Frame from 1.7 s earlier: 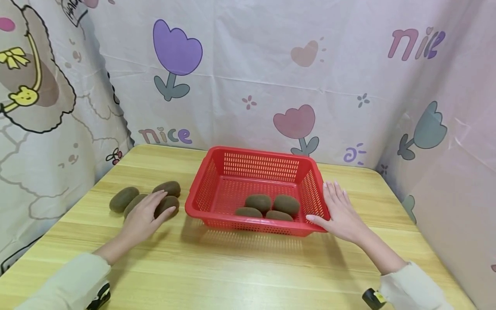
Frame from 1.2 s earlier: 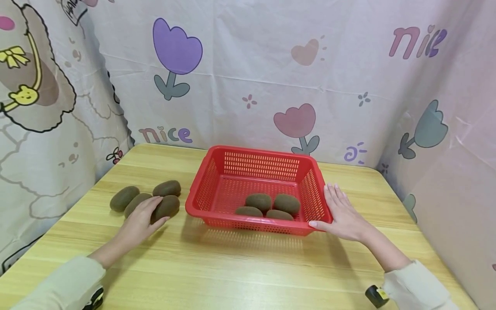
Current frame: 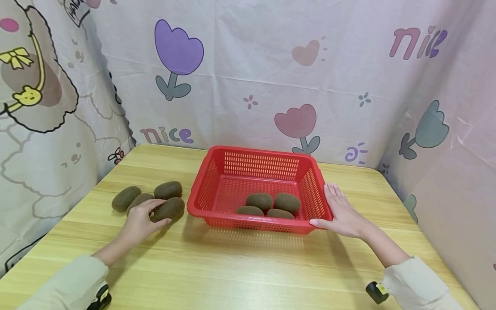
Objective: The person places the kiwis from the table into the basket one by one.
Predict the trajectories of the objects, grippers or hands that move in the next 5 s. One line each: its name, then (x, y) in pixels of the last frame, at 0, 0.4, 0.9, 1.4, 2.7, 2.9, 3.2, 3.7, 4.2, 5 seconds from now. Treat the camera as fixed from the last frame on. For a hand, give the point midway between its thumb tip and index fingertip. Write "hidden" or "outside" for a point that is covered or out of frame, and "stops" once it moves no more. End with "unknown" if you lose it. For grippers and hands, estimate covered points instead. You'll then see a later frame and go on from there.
brown kiwi: (168, 210) (170, 202) (170, 192) (184, 184) (231, 186) (230, 195) (228, 202) (226, 206) stops
left hand: (160, 213) (160, 206) (159, 195) (173, 188) (227, 189) (226, 199) (224, 204) (226, 194) (204, 169) (171, 177)

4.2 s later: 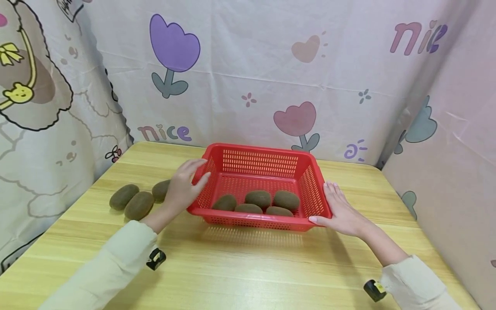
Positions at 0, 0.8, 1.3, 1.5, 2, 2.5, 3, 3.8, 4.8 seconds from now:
brown kiwi: (164, 190) (164, 190) (168, 189) (168, 189) (170, 189) (176, 190) (177, 189) (177, 179) (189, 161)
left hand: (202, 167) (169, 176) (165, 185) (165, 186) (164, 189) (169, 190) (169, 189) (170, 178) (183, 160)

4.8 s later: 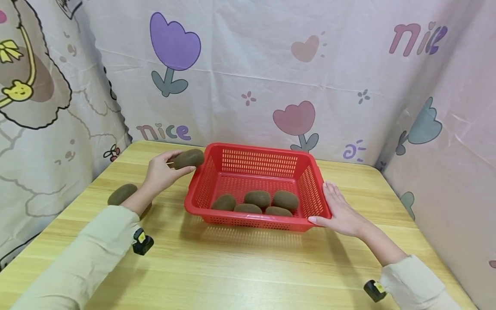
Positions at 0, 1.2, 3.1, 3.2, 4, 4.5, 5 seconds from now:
brown kiwi: (188, 160) (229, 172) (229, 188) stops
left hand: (182, 159) (224, 172) (219, 176) (217, 175) (182, 178) (167, 186) (152, 197)

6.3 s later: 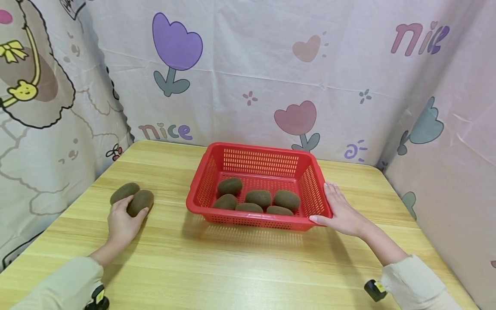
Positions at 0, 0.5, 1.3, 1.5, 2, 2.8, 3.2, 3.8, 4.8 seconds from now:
brown kiwi: (140, 203) (143, 203) (156, 202) (161, 201) (168, 187) (176, 172) (184, 169) (204, 167) (233, 173)
left hand: (130, 205) (134, 205) (147, 203) (152, 201) (158, 187) (167, 173) (175, 170) (197, 167) (230, 172)

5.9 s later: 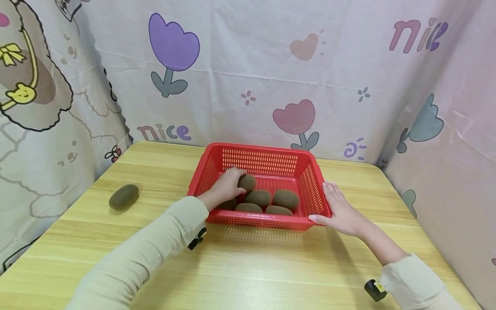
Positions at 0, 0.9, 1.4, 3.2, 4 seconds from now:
left hand: (242, 182) (224, 166) (198, 157) (127, 182) (116, 195)

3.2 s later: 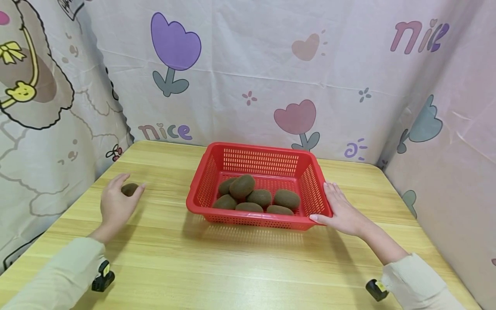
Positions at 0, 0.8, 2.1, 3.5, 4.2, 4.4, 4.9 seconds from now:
brown kiwi: (128, 192) (127, 194) (134, 191) (150, 174) (165, 169) (172, 170) (192, 173)
left hand: (128, 181) (118, 194) (126, 193) (140, 174) (155, 171) (163, 172) (183, 174)

